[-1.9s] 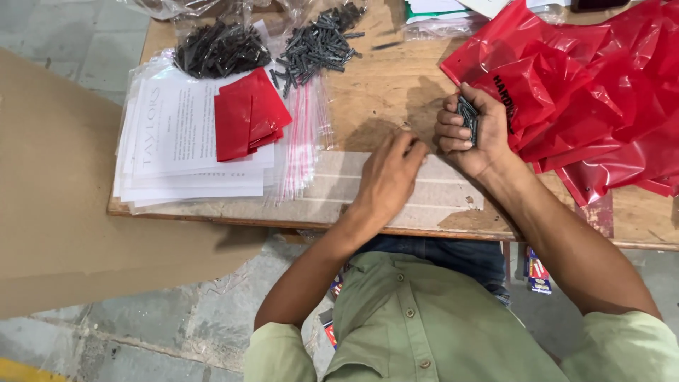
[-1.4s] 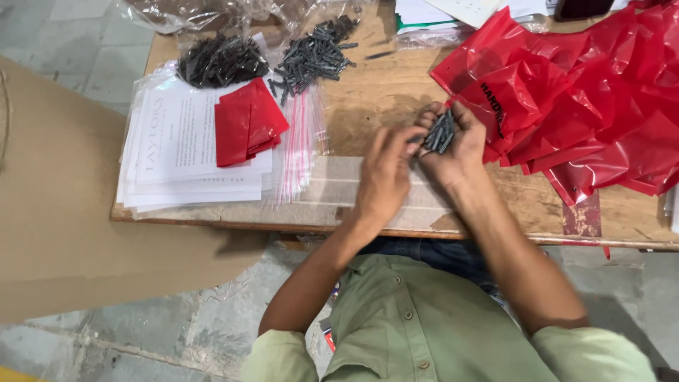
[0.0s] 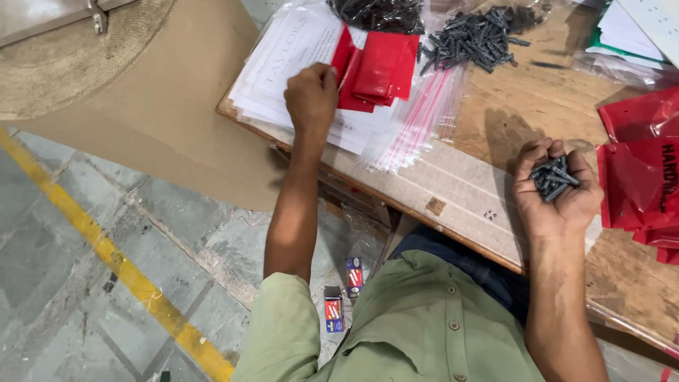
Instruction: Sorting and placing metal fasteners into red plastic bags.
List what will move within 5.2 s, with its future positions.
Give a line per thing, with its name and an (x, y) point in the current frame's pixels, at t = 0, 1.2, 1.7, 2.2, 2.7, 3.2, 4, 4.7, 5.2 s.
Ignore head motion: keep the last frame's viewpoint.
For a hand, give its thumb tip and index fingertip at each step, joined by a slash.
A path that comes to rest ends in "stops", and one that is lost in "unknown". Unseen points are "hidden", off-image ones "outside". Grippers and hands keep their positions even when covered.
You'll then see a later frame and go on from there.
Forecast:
bunch of grey wall plugs: (553, 178) (562, 223) (565, 219) (546, 195) (537, 182) (544, 171) hidden hidden hidden
small red plastic bag: (345, 58) (524, 142) (520, 141) (533, 142) (546, 138) (548, 142) (544, 157) (594, 168) outside
left hand: (331, 66)/(330, 70) (517, 166)/(514, 164) (520, 173)/(522, 161) (547, 183)/(550, 174) (545, 175)/(547, 164) (546, 170)/(553, 158) (532, 144)/(538, 128) (526, 185)/(541, 154) (515, 188)/(523, 164)
right hand: (577, 152)/(562, 148) (585, 199)/(552, 184) (588, 193)/(551, 179) (569, 172)/(555, 167) (568, 160)/(544, 155) (603, 147)/(554, 129) (544, 168)/(533, 169) (593, 200)/(609, 172) unknown

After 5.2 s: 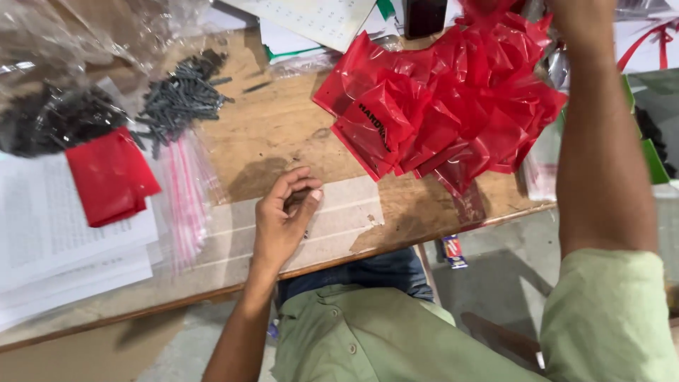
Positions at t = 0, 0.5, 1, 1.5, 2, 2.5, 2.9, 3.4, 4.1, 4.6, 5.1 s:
small red plastic bag: (380, 89) outside outside outside outside hidden hidden hidden hidden hidden hidden
left hand: (317, 195)/(308, 170) (320, 201)/(312, 177) (335, 191)/(329, 167) (336, 197)/(333, 176) (335, 195)/(331, 174) (278, 219)/(273, 203) (223, 246)/(215, 233) (216, 242)/(205, 226) (205, 219)/(190, 195) (222, 211)/(218, 199) (211, 203)/(208, 197)

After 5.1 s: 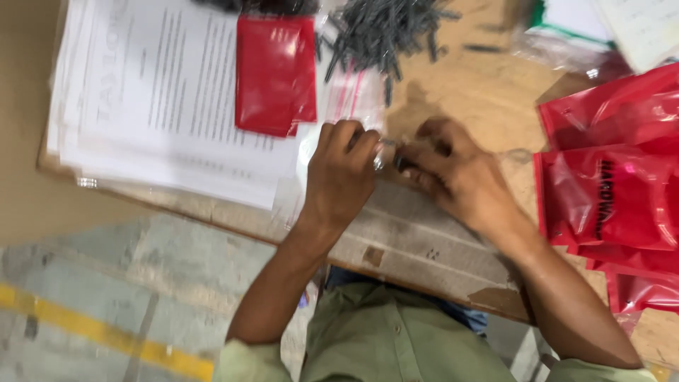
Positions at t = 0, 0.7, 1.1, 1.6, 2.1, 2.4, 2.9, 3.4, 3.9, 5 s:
bunch of grey wall plugs: (401, 159) (447, 189) (439, 187) (446, 192) (455, 195) (453, 197) (445, 202) (436, 220) (434, 214) (437, 214)
left hand: (374, 145)/(376, 139) (383, 137)/(380, 127) (379, 140)/(378, 132) (383, 142)/(379, 134) (409, 198)/(416, 163) (410, 197)/(420, 159) (433, 239)/(442, 184) (430, 234)/(439, 190) (432, 241)/(425, 183) (417, 218)/(413, 179)
right hand: (413, 181)/(404, 149) (459, 201)/(456, 169) (451, 203)/(445, 184) (467, 211)/(458, 175) (459, 212)/(459, 172) (461, 213)/(459, 171) (460, 217)/(451, 179) (460, 232)/(443, 203) (427, 74)/(426, 53) (416, 114)/(411, 97)

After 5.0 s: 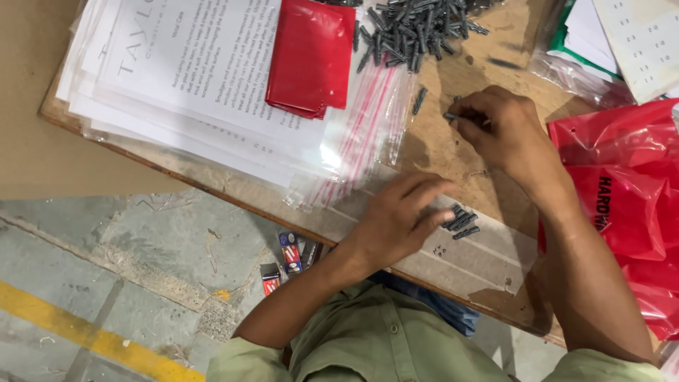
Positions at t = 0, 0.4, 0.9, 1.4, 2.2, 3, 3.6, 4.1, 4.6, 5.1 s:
left hand: (451, 221)/(453, 182) (422, 123)/(435, 83) (451, 159)/(469, 132) (468, 250)/(469, 166) (471, 254)/(472, 176) (465, 246)/(475, 194) (463, 246)/(472, 184) (466, 239)/(465, 172) (464, 238)/(465, 175) (464, 239)/(466, 178)
right hand: (460, 122)/(456, 105) (477, 142)/(467, 99) (485, 178)/(479, 159) (486, 194)/(478, 172) (483, 196)/(477, 179) (480, 38)/(488, 12) (493, 131)/(492, 115) (487, 185)/(474, 165) (446, 68)/(457, 43) (444, 83)/(460, 58)

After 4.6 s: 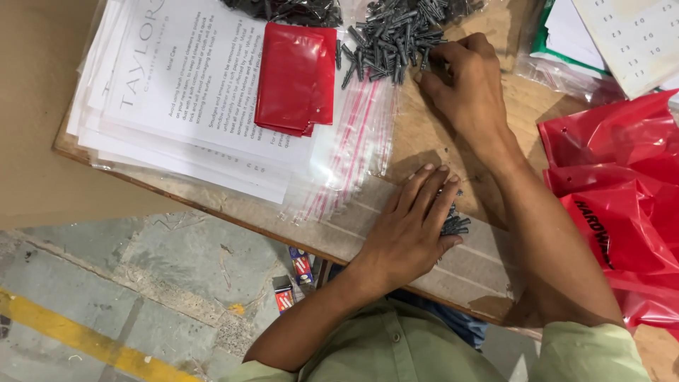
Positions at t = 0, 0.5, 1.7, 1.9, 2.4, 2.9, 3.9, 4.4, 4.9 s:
bunch of grey wall plugs: (454, 222) (454, 222) (454, 222) (454, 222) (454, 222) (473, 200) (458, 153) (536, 175) (532, 167)
left hand: (459, 240)/(453, 177) (459, 241)/(454, 180) (461, 243)/(458, 180) (460, 243)/(457, 180) (463, 245)/(455, 175) (469, 248)/(421, 156) (422, 184)/(410, 145) (458, 192)/(466, 172) (526, 200)/(524, 189)
right hand: (428, 74)/(436, 50) (427, 89)/(441, 64) (459, 80)/(450, 74) (476, 94)/(471, 85) (451, 108)/(439, 86) (463, 216)/(458, 163) (438, 155)/(446, 142) (542, 120)/(526, 140) (553, 128)/(528, 126)

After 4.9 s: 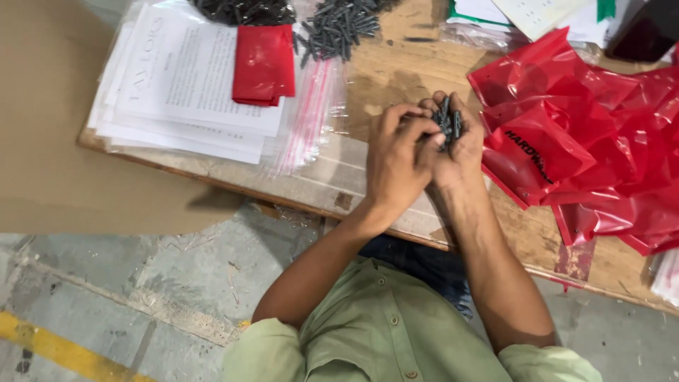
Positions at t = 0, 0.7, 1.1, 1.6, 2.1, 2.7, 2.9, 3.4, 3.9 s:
bunch of grey wall plugs: (447, 122) (432, 131) (435, 133) (446, 136) (469, 145) (467, 140) (466, 138) (448, 127) (437, 129)
small red plastic bag: (263, 64) (249, 63) (213, 30) (239, 13) (369, 134) (371, 137) (368, 142) (372, 158) (370, 158)
left hand: (440, 139)/(433, 127) (230, 82)/(226, 78) (189, 46)/(167, 42) (248, 49)/(236, 35) (407, 159)/(374, 149) (389, 149)/(396, 135) (384, 159)/(396, 140) (398, 163)/(403, 131) (400, 160)/(403, 126)
right hand: (460, 98)/(442, 100) (447, 94)/(427, 93) (447, 97)/(427, 98) (460, 105)/(441, 104) (485, 116)/(468, 115) (478, 113)/(462, 112) (479, 112)/(463, 111) (466, 92)/(449, 98) (459, 97)/(441, 103)

